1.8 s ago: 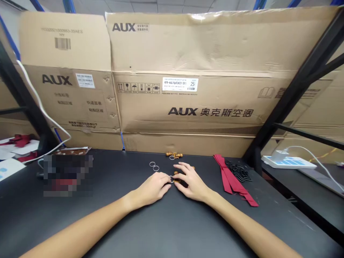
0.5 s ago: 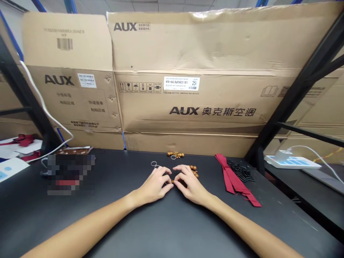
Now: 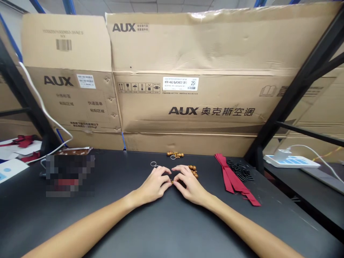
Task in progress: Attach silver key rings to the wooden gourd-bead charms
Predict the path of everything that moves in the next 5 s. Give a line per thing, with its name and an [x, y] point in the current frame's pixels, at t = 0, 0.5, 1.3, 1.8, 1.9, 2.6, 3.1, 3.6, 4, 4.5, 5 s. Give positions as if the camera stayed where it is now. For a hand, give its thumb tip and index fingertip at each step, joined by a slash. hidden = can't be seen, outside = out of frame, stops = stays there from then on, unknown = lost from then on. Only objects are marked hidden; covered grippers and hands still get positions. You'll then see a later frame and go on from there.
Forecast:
silver key ring: [171, 181] [170, 180] [157, 166] [149, 158] stops
silver key ring: [173, 157] [173, 157] [173, 157] [172, 164] [172, 166] [172, 179] [173, 180] [174, 180] [173, 179] hidden hidden
wooden gourd-bead charm: [174, 181] [174, 181] [183, 169] [185, 168] [186, 168] [196, 169] stops
wooden gourd-bead charm: [180, 155] [180, 155] [180, 155] [180, 155] [182, 156] [179, 173] [177, 175] [176, 177] [175, 179] hidden hidden
left hand: [171, 182]/[171, 186] [171, 184]/[171, 187] [157, 167]/[157, 168] [181, 169]/[181, 163] [180, 174]/[181, 168] [174, 185]/[175, 179] [175, 183]/[173, 186] stops
right hand: [176, 181]/[175, 184] [176, 181]/[175, 184] [184, 171]/[180, 170] [189, 168]/[183, 168] [191, 168]/[185, 167] [179, 179]/[178, 182] [177, 181]/[177, 183] [178, 180]/[177, 182] [178, 178]/[177, 181] [176, 181]/[176, 183] [176, 181]/[175, 183]

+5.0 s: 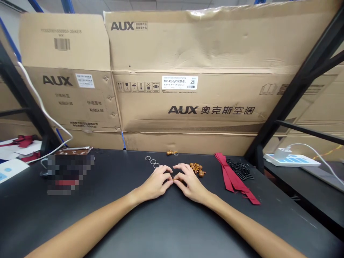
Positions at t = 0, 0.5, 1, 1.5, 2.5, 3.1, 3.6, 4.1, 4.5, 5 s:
silver key ring: hidden hidden [170, 177] [161, 168] [144, 155] stops
silver key ring: [176, 153] [176, 153] [176, 153] [176, 153] [174, 184] [175, 183] [178, 179] [178, 177] [177, 177] [175, 174]
wooden gourd-bead charm: hidden hidden [179, 175] [184, 169] hidden hidden hidden hidden hidden hidden
wooden gourd-bead charm: [169, 153] [169, 153] [169, 153] [169, 153] [172, 176] [172, 176] [171, 176] [170, 179] [172, 178] [173, 175]
left hand: [173, 181]/[173, 185] [172, 181]/[173, 185] [171, 179]/[170, 182] [159, 164]/[162, 162] [173, 175]/[176, 175] [174, 175]/[177, 175] [174, 178]/[177, 177] [173, 179]/[174, 179] [173, 179]/[174, 181] [173, 176]/[172, 182]
right hand: [176, 180]/[175, 183] [176, 179]/[174, 182] [179, 174]/[179, 176] [186, 169]/[183, 170] [180, 177]/[176, 177] [177, 181]/[177, 183] [181, 176]/[182, 182] [181, 175]/[182, 183] [180, 174]/[180, 184] [177, 177]/[177, 176]

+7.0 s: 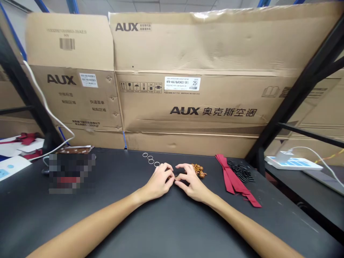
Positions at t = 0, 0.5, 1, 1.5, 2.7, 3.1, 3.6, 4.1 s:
silver key ring: hidden [175, 176] hidden hidden [154, 155] [152, 156] stops
wooden gourd-bead charm: [175, 180] [172, 186] [169, 182] [178, 175] [180, 171] [186, 170] [190, 170] [194, 170]
left hand: [173, 177]/[174, 181] [176, 179]/[175, 180] [169, 171]/[169, 174] [161, 168]/[163, 161] [156, 163]/[158, 158] [151, 161]/[154, 158] [173, 182]/[173, 171] [171, 184]/[170, 168]
right hand: [176, 182]/[177, 184] [179, 176]/[177, 178] [176, 183]/[173, 177] [181, 177]/[178, 174] [183, 173]/[178, 167] [189, 171]/[184, 169] [180, 176]/[176, 170] [173, 189]/[171, 171]

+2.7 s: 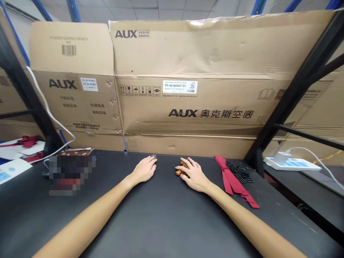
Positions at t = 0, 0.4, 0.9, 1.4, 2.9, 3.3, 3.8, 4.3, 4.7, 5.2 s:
wooden gourd-bead charm: [180, 173] [186, 172] [189, 172] [193, 172] [193, 172] [193, 172] [193, 172] [193, 172] [193, 172] [188, 174]
left hand: [155, 165]/[157, 160] [150, 163]/[153, 160] [172, 183]/[172, 172] [170, 185]/[169, 170] [174, 189]/[170, 171] [172, 186]/[170, 170] [172, 186]/[170, 171] [170, 185]/[166, 173] [170, 185]/[172, 175] [165, 177]/[167, 173]
right hand: [182, 175]/[177, 169] [189, 172]/[183, 171] [179, 177]/[175, 172] [172, 191]/[170, 173] [172, 195]/[167, 175] [171, 201]/[166, 177] [171, 198]/[167, 178] [172, 193]/[169, 178] [173, 191]/[170, 179] [187, 173]/[187, 174]

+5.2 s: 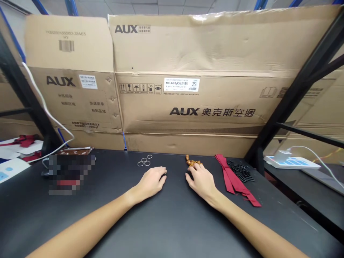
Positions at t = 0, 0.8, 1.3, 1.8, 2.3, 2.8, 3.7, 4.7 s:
silver key ring: hidden [165, 171] [164, 177] [164, 177] [165, 178] [170, 178] [173, 177] [174, 178]
wooden gourd-bead charm: [189, 173] [182, 178] [181, 177] [182, 178] [184, 176] [178, 182] [177, 184] [177, 186]
left hand: [166, 176]/[168, 172] [164, 170]/[165, 174] [166, 173]/[169, 176] [167, 181]/[168, 181] [165, 178]/[164, 181] [170, 177]/[169, 182] stops
right hand: [188, 172]/[188, 173] [181, 179]/[178, 177] [182, 178]/[178, 179] [183, 177]/[181, 180] [180, 174]/[181, 178] [178, 174]/[180, 179] [175, 175]/[178, 180] [176, 177]/[178, 182]

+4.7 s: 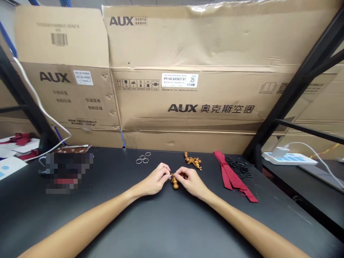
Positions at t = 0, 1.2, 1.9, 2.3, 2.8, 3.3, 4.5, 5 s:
wooden gourd-bead charm: [175, 183] [175, 176] [176, 175] [178, 177] [177, 181] [170, 185] [174, 177] [173, 178]

